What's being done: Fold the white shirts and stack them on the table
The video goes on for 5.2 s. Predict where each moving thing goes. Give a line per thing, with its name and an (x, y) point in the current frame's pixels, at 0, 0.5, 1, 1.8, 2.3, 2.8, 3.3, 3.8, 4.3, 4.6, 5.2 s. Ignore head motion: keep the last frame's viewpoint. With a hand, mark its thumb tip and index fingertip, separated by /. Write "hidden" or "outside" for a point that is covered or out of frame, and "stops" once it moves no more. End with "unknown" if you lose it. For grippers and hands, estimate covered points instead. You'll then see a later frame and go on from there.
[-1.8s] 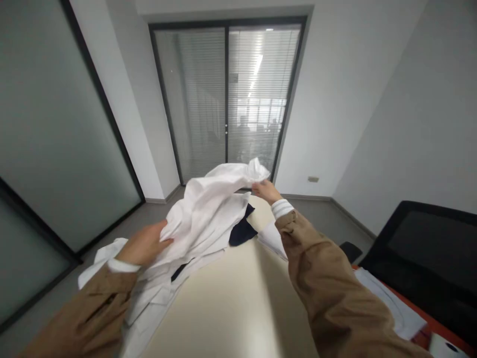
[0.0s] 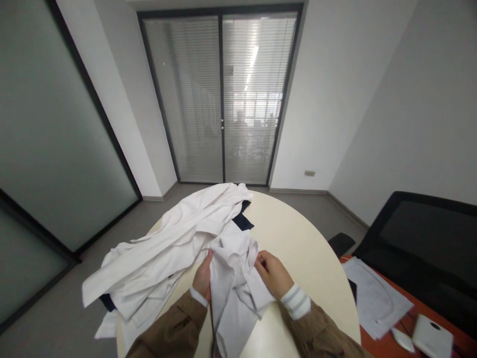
white shirt: (235, 283) (231, 286) (236, 254) (326, 136) (245, 208) (199, 214) (199, 216) (198, 207) (186, 218) stops
left hand: (215, 249)/(224, 243) (214, 249)/(228, 243) (188, 235)/(202, 244) (235, 247)/(232, 199) (213, 247)/(210, 224) (189, 231)/(180, 207) (183, 240)/(180, 217) (183, 230)/(177, 205) (237, 249)/(237, 236) (236, 251)/(237, 239) unknown
right hand: (254, 263)/(254, 265) (251, 268)/(257, 269) (302, 205)/(301, 207) unknown

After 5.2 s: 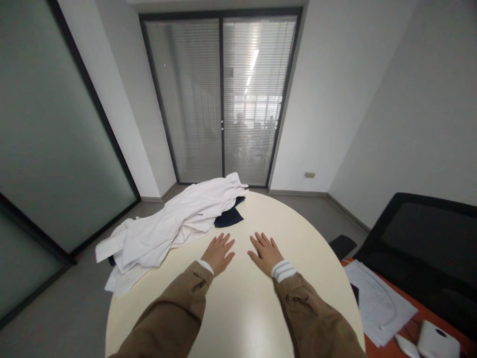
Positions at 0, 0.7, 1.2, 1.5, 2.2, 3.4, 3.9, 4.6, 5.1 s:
white shirt: (183, 219) (183, 219) (183, 219) (188, 212) (204, 237) (230, 249) (237, 245) (246, 260) (246, 275)

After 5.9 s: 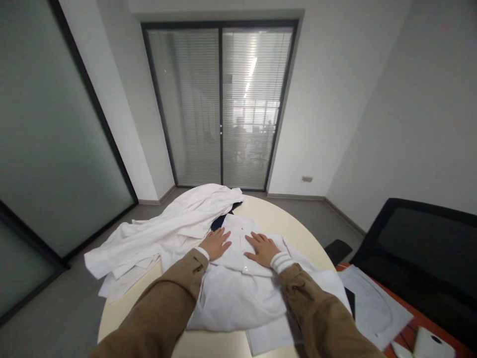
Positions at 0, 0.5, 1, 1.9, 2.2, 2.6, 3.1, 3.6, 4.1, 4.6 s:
white shirt: (240, 278) (240, 273) (242, 275) (244, 256) (243, 255) (242, 251) (241, 250) (241, 253) (252, 281) (256, 284)
left hand: (230, 244)/(231, 233) (228, 246)/(230, 241) (225, 275)/(228, 257) (226, 255)/(227, 264) (230, 289)/(230, 260) (220, 262)/(225, 261) (218, 261)/(223, 256) (219, 258)/(220, 256) (227, 330)/(231, 321) (236, 337)/(250, 306)
right hand: (245, 253)/(246, 235) (250, 241)/(253, 228) (256, 259)/(260, 253) (243, 282)/(239, 275) (258, 256)/(255, 252) (253, 263)/(250, 261) (240, 289)/(242, 265) (260, 261)/(260, 265) (274, 287)/(281, 301) (320, 274)/(321, 264)

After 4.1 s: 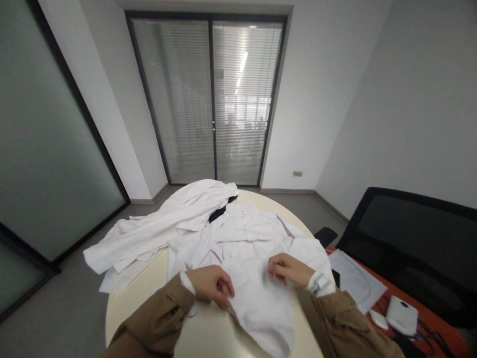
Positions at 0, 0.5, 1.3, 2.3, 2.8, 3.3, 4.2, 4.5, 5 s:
white shirt: (250, 264) (253, 268) (256, 271) (253, 265) (248, 272) (249, 272) (241, 273) stops
left hand: (229, 305)/(232, 298) (237, 311)/(248, 285) (242, 300)/(249, 278) (209, 261)/(211, 242) (209, 252)/(211, 238) (213, 256)/(210, 235) (188, 234)/(194, 227) (179, 223)/(177, 219) (174, 228)/(173, 230)
right hand: (270, 267)/(276, 278) (309, 255)/(310, 247) (263, 232)/(257, 223) (232, 310)/(218, 271) outside outside/(204, 304) (245, 292)/(235, 249) (247, 295)/(234, 249) (227, 286)/(220, 250)

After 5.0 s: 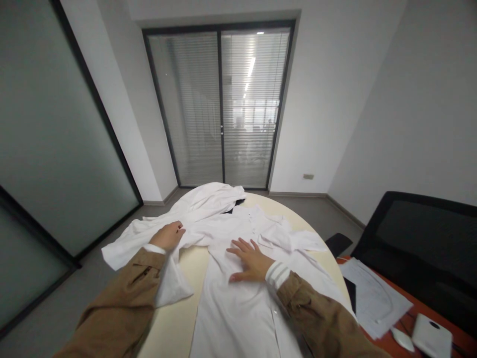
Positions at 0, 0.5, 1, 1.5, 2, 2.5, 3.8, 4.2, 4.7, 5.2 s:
left hand: (184, 230)/(183, 232) (212, 222)/(213, 222) (216, 236)/(218, 225) (207, 249)/(214, 240) (204, 251)/(211, 236) (202, 251)/(213, 246) (198, 249)/(208, 241) (204, 242)/(208, 237) stops
right hand: (234, 289)/(227, 253) (224, 299)/(217, 257) (228, 258)/(235, 255) (255, 268)/(257, 265) (247, 259)/(249, 254) (247, 247)/(250, 243) (232, 230)/(236, 222) (267, 274)/(274, 273) (279, 264)/(273, 259) (293, 299)/(287, 280)

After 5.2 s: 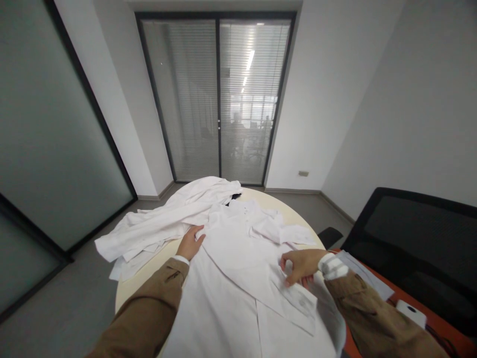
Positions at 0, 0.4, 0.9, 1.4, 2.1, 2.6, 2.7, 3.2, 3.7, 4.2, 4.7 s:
left hand: (204, 234)/(205, 227) (204, 236)/(205, 226) (204, 236)/(205, 225) (203, 236)/(205, 225) (203, 236)/(205, 225) (203, 237)/(205, 226) (203, 237)/(205, 226) (202, 237)/(205, 226) (210, 238)/(211, 236) (232, 276)/(244, 273) (205, 273)/(213, 283)
right hand: (285, 285)/(280, 269) (279, 273)/(283, 262) (279, 286)/(273, 265) (284, 294)/(275, 283) (285, 245)/(282, 230) (302, 211)/(303, 214) (310, 207)/(313, 210) (292, 210)/(281, 215) (284, 227)/(282, 225) (287, 235)/(286, 231) (289, 234)/(287, 233)

